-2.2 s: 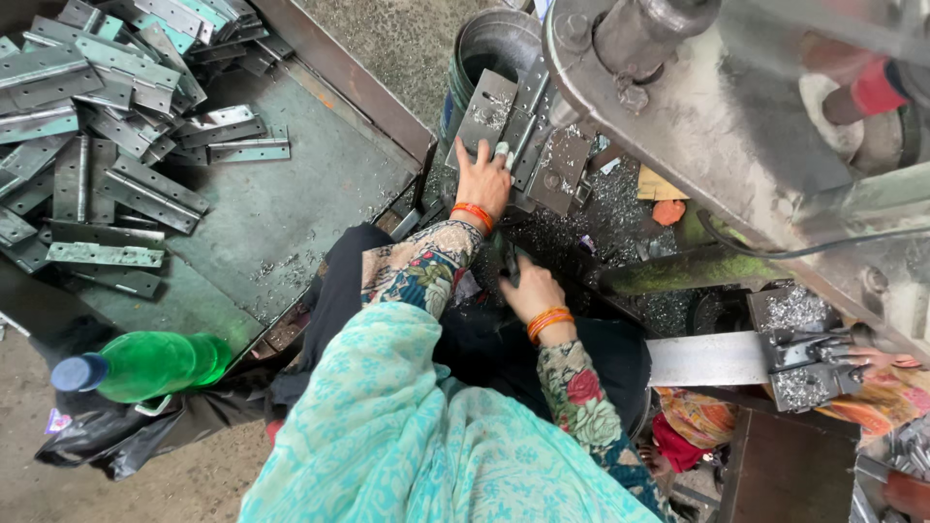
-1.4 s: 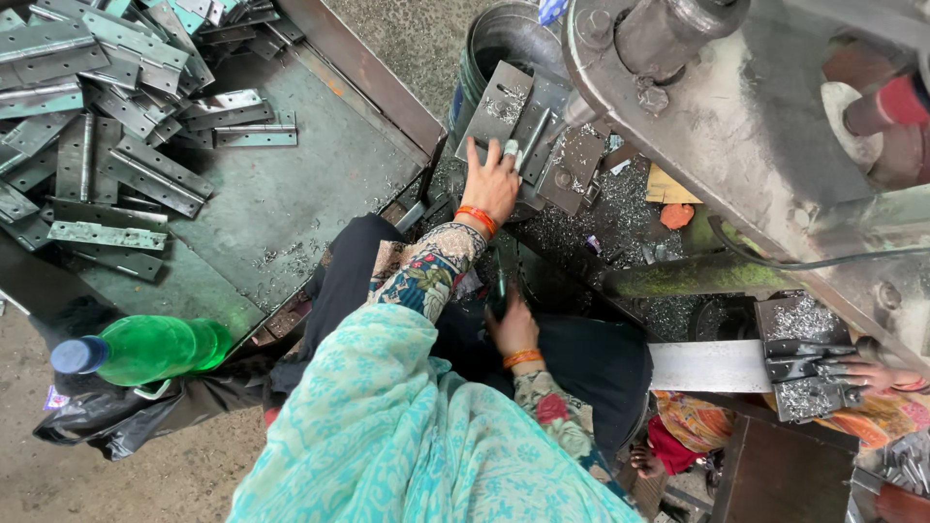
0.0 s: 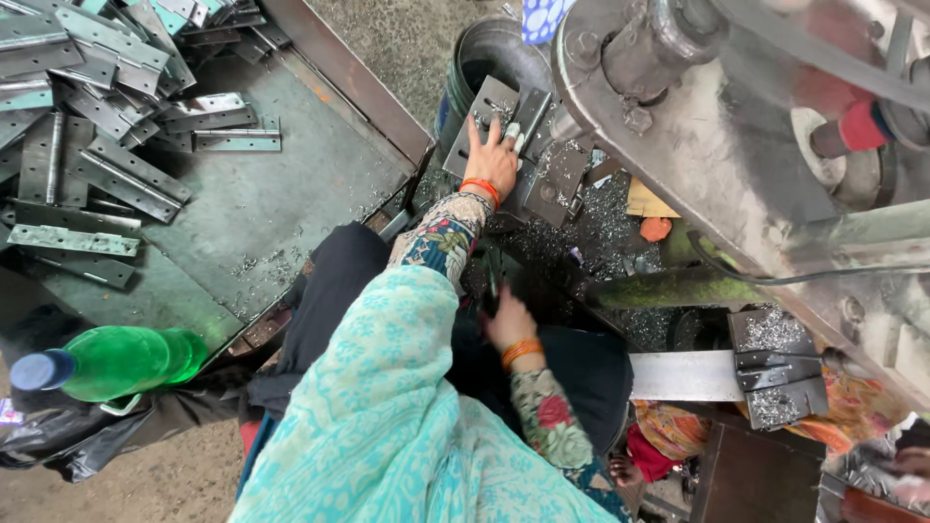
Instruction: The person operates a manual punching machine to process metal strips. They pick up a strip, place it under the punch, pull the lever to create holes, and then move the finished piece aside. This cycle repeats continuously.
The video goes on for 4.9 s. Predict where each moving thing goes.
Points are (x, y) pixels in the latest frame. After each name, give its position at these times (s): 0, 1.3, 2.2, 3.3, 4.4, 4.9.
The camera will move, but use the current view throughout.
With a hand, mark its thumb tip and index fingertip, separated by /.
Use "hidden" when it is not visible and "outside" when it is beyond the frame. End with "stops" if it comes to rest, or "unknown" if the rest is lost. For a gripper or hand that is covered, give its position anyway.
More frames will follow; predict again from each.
dark metal lever handle: (493, 279) (503, 276) (502, 294) (495, 276) (488, 289) (484, 297)
steel hinge with holes: (530, 126) (505, 211) (509, 179) (512, 161) (522, 146) (527, 127)
left hand: (514, 158)/(508, 154) (485, 223)/(490, 209) (483, 233)/(481, 207) (492, 194)/(486, 188) (507, 189)/(500, 178) (508, 167)/(505, 158)
right hand: (478, 312)/(505, 279) (496, 291)/(513, 274) (491, 238)/(501, 205) (486, 302)/(505, 279) (475, 313)/(494, 290) (470, 325)/(491, 301)

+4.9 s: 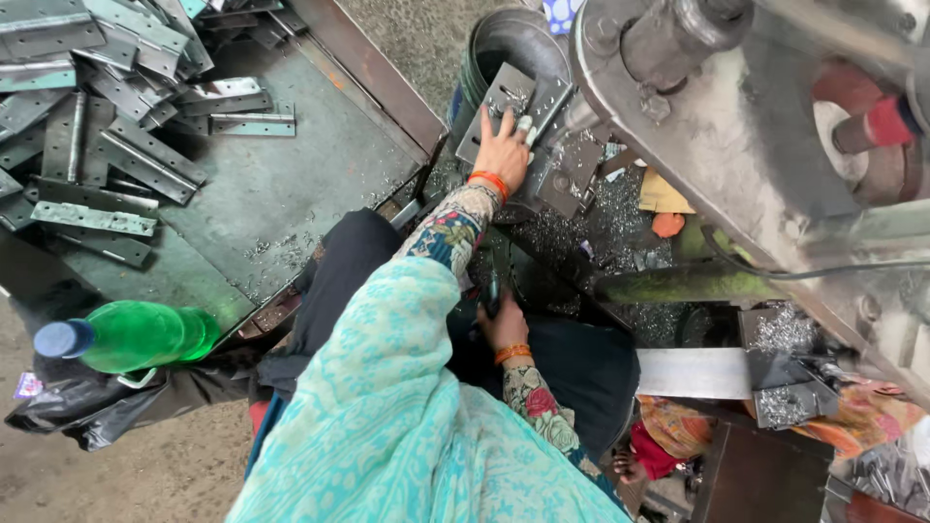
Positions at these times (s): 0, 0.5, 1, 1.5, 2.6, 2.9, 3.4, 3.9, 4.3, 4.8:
dark metal lever handle: (493, 285) (497, 250) (499, 249) (502, 242) (508, 248) (510, 251) (515, 257) (514, 259) (494, 288) (516, 258)
steel hinge with holes: (228, 96) (228, 96) (229, 83) (268, 118) (328, 128) (471, 156) (545, 170) (552, 147) (551, 144) (552, 128)
steel hinge with holes: (254, 121) (254, 121) (257, 110) (282, 137) (353, 187) stops
left hand: (524, 154)/(521, 145) (334, 125)/(321, 107) (241, 86)/(235, 70) (279, 131)/(277, 126) (313, 125)/(314, 110) (444, 122)/(451, 89) (519, 199)/(505, 179) (508, 187)/(513, 173) (515, 189)/(515, 175) (519, 172)/(517, 166)
right hand: (477, 312)/(499, 289) (502, 282)/(522, 255) (504, 283)/(523, 258) (506, 280)/(524, 255) (502, 278)/(518, 254) (504, 279)/(517, 259) (506, 282)/(524, 256) (507, 285)/(526, 261) (481, 312)/(508, 290) (508, 284)/(529, 259)

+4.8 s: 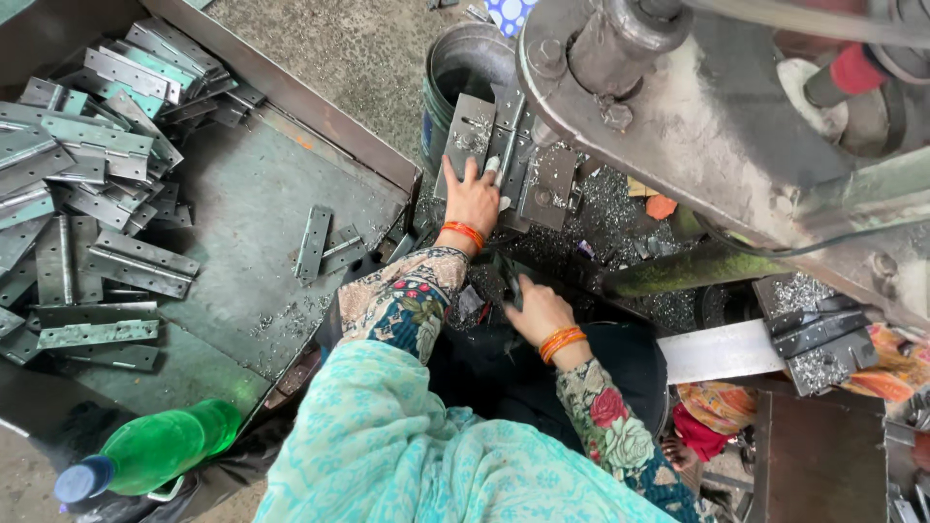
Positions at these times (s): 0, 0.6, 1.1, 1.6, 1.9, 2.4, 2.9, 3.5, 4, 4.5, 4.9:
dark metal lever handle: (509, 279) (509, 273) (502, 304) (503, 306) (502, 302) (500, 314) (509, 278) (512, 277) (523, 294) (523, 294) (516, 272)
steel hinge with holes: (507, 153) (503, 157) (510, 157) (517, 142) (512, 148) (519, 132) (508, 131) (504, 187) (502, 203) (507, 199) (502, 180)
left hand: (492, 196)/(489, 190) (495, 197)/(488, 190) (492, 195)/(495, 180) (501, 179)/(502, 173) (501, 193)/(495, 186) (503, 180)/(500, 167) (497, 185)/(490, 179) (488, 226)/(484, 214) (489, 211)/(476, 200) (472, 193)/(463, 170) (489, 227)/(486, 213)
right hand: (507, 307)/(523, 277) (506, 305)/(520, 282) (496, 326)/(514, 294) (497, 336)/(514, 299) (494, 331)/(512, 297) (489, 338)/(510, 307) (505, 308)/(519, 280) (506, 303)/(520, 275) (532, 257)/(546, 230) (529, 239)/(534, 232) (509, 271)/(515, 242)

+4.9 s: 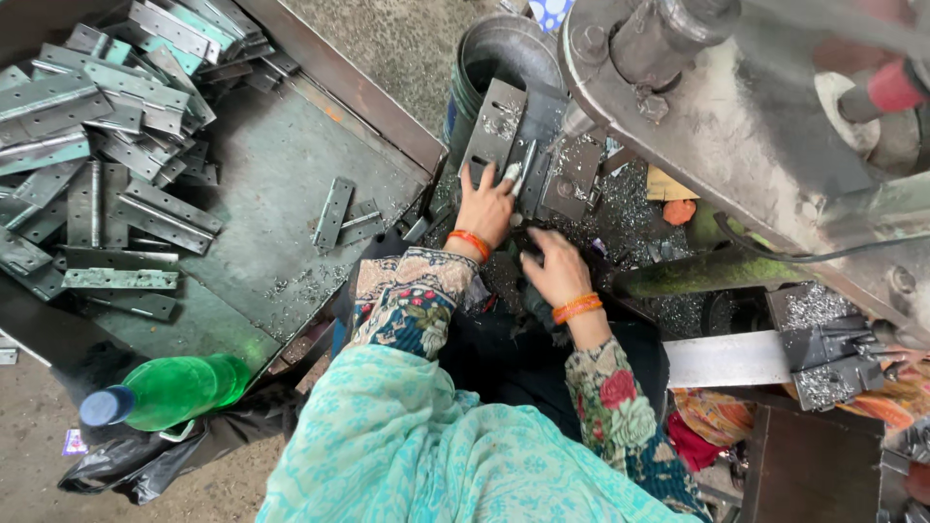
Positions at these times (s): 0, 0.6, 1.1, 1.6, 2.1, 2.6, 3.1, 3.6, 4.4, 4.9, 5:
dark metal lever handle: (529, 261) (513, 294) (513, 283) (516, 280) (519, 271) (511, 295) (514, 288) (516, 267) (519, 259) stops
steel hinge with holes: (525, 169) (528, 172) (529, 149) (527, 154) (529, 145) (534, 135) (541, 122) (537, 111) stops
steel hinge with holes: (333, 214) (333, 214) (333, 214) (333, 214) (333, 214) (333, 214) (333, 214) (333, 214) (327, 208) (424, 161) (469, 162)
left hand: (506, 214)/(505, 200) (513, 204)/(506, 194) (517, 185)/(511, 174) (508, 192)/(506, 183) (514, 183)/(512, 178) (521, 189)/(514, 180) (530, 171)/(521, 159) (440, 167)/(430, 151) (320, 217)/(302, 198) (398, 174)/(386, 138) (443, 169)/(438, 135)
right hand: (524, 258)/(532, 230) (503, 318)/(526, 281) (500, 312)/(521, 284) (506, 310)/(524, 281) (512, 295)/(529, 269) (498, 325)/(519, 293) (503, 316)/(524, 283) (510, 297)/(527, 272) (512, 289)/(531, 259) stops

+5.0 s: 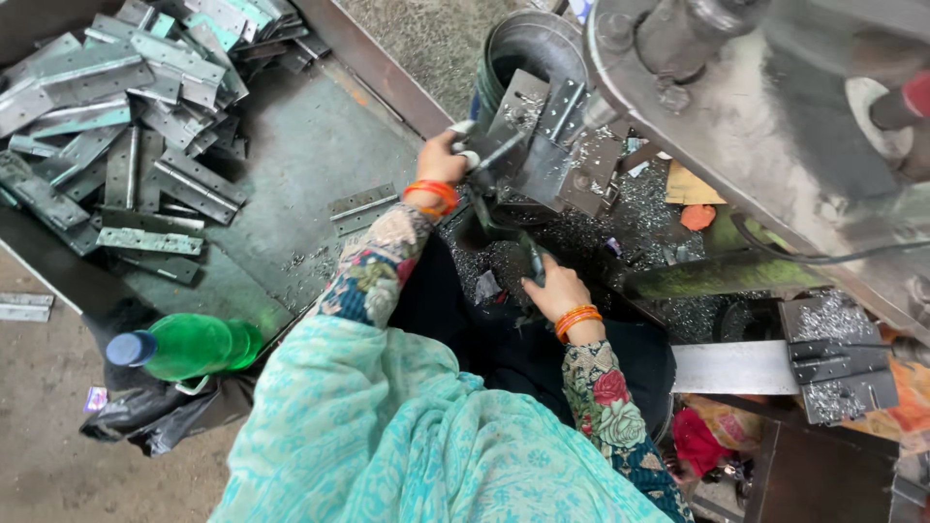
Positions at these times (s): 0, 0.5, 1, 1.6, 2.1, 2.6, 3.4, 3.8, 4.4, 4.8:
dark metal lever handle: (530, 256) (534, 260) (529, 286) (525, 289) (535, 267) (529, 280) (532, 264) (516, 289) (533, 262) (529, 258)
steel hinge with holes: (496, 154) (542, 174) (549, 164) (552, 160) (549, 148) (552, 145) (556, 124) (564, 110) (539, 166) (539, 168)
left hand: (469, 160)/(467, 126) (530, 224)/(523, 198) (529, 209)/(528, 189) (530, 206)/(527, 197) (533, 188)/(530, 180) (536, 180)/(533, 173) (542, 170)/(536, 158) (541, 160)/(536, 156) (520, 215)/(514, 208) (523, 203)/(521, 193)
right hand: (524, 283)/(542, 255) (525, 287)/(544, 258) (514, 310)/(539, 277) (511, 308)/(536, 281) (530, 293)/(549, 267) (515, 302)/(538, 272) (523, 289)/(543, 265) (501, 311)/(523, 287) (525, 284)/(542, 254) (520, 280)/(536, 253)

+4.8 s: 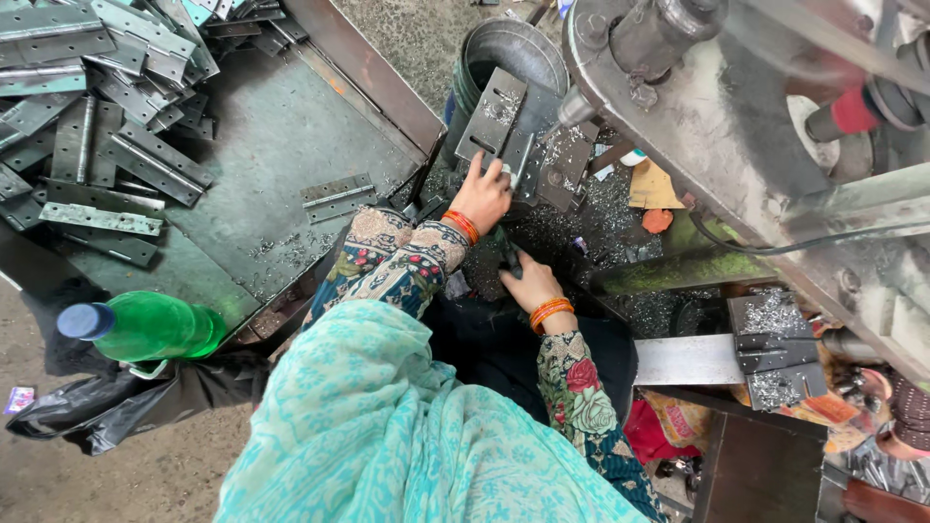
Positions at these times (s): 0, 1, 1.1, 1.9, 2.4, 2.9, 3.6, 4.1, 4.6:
dark metal lever handle: (509, 253) (510, 253) (511, 254) (515, 270) (501, 252) (495, 250) (508, 253) (497, 273) (496, 283)
steel hinge with holes: (520, 163) (522, 162) (521, 171) (520, 176) (516, 158) (511, 144) (525, 145) (533, 132) (538, 128)
left hand: (503, 198)/(501, 189) (507, 197)/(506, 186) (513, 195)/(517, 179) (503, 183)/(504, 152) (496, 198)/(496, 180) (479, 180)/(483, 169) (496, 177)/(497, 170) (515, 169)/(510, 161) (524, 161)/(527, 146)
right hand: (500, 274)/(515, 248) (504, 271)/(519, 244) (506, 269)/(520, 245) (521, 222)/(527, 197) (489, 291)/(513, 257) (482, 283)/(503, 256) (494, 278)/(519, 252) (486, 302)/(512, 274) (483, 309)/(509, 282)

